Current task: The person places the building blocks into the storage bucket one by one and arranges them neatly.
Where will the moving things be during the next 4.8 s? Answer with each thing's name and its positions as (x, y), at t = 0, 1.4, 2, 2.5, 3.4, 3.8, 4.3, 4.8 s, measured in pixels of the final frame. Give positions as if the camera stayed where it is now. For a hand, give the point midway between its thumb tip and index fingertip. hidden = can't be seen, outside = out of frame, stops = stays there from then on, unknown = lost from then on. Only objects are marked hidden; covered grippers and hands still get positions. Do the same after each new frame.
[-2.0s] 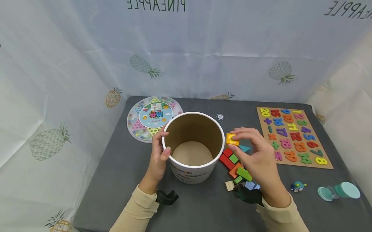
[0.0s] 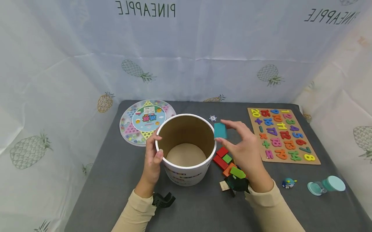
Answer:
teal triangular block: (220, 131) (188, 165) (188, 165) (188, 165) hidden hidden hidden hidden
red block: (222, 151) (224, 151) (225, 152) (215, 128) (177, 161) stops
natural wood printed cube: (224, 186) (224, 186) (224, 186) (224, 186) (224, 186) (224, 185) (224, 184) (229, 141)
right hand: (219, 132) (222, 153) (222, 150) (217, 127) (219, 141) (220, 185) (220, 188) (226, 146)

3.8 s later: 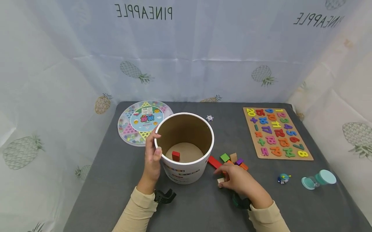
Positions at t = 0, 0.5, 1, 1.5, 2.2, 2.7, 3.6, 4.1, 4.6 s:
natural wood printed cube: (221, 182) (221, 181) (225, 138) (195, 133) (185, 151) stops
purple block: (239, 162) (239, 162) hidden hidden (240, 160) (241, 163) (217, 131) (187, 161) (187, 161)
right hand: (217, 181) (217, 185) (222, 143) (194, 135) (233, 163) (237, 168) (218, 136) (206, 140) (242, 178)

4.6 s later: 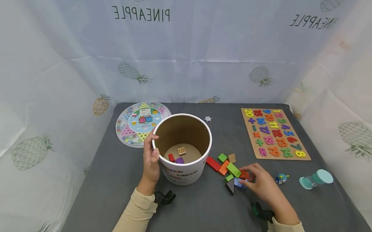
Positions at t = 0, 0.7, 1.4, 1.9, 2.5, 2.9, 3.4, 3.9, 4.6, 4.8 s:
blue cube: (238, 182) (242, 167) (191, 138) (187, 158) stops
dark brown triangular block: (230, 187) (230, 187) hidden hidden (230, 186) (228, 184) (214, 138) (190, 161) stops
right hand: (240, 178) (241, 168) (191, 139) (216, 143) (228, 191) (227, 187) (214, 140) (206, 136) (238, 173) (238, 177)

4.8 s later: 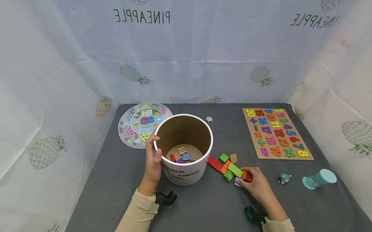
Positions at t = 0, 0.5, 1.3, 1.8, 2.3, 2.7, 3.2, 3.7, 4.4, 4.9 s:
orange block: (246, 176) (239, 166) (193, 137) (175, 154) stops
natural wood triangular block: (234, 158) (234, 158) hidden hidden (235, 158) (239, 162) (237, 168) (238, 154) (194, 137) hidden
right hand: (239, 177) (235, 165) (195, 138) (224, 144) (229, 160) (235, 164) (235, 168) (234, 156) (193, 137) (221, 148)

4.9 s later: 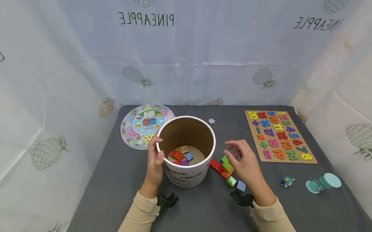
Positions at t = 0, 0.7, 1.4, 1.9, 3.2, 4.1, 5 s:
light blue block: (241, 186) (241, 187) (228, 147) (200, 157) stops
green triangular block: (228, 167) (228, 167) (228, 167) hidden (231, 157) (176, 161) (176, 161)
right hand: (225, 150) (236, 189) (224, 149) (200, 140) (228, 158) (202, 137) (221, 164)

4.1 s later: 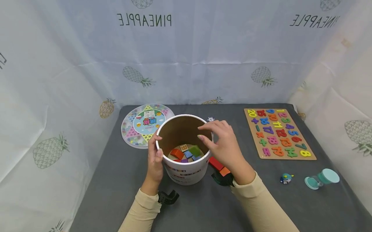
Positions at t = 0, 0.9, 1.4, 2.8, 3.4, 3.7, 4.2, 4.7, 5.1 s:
green cube: hidden (224, 159) (227, 152) (189, 153) stops
orange arch block: (225, 171) (225, 171) (225, 171) (227, 171) (228, 169) (231, 146) (200, 138) (182, 155) (182, 155)
right hand: (201, 135) (221, 162) (224, 152) (223, 171) (225, 172) (229, 150) (199, 141) (226, 152) (231, 179)

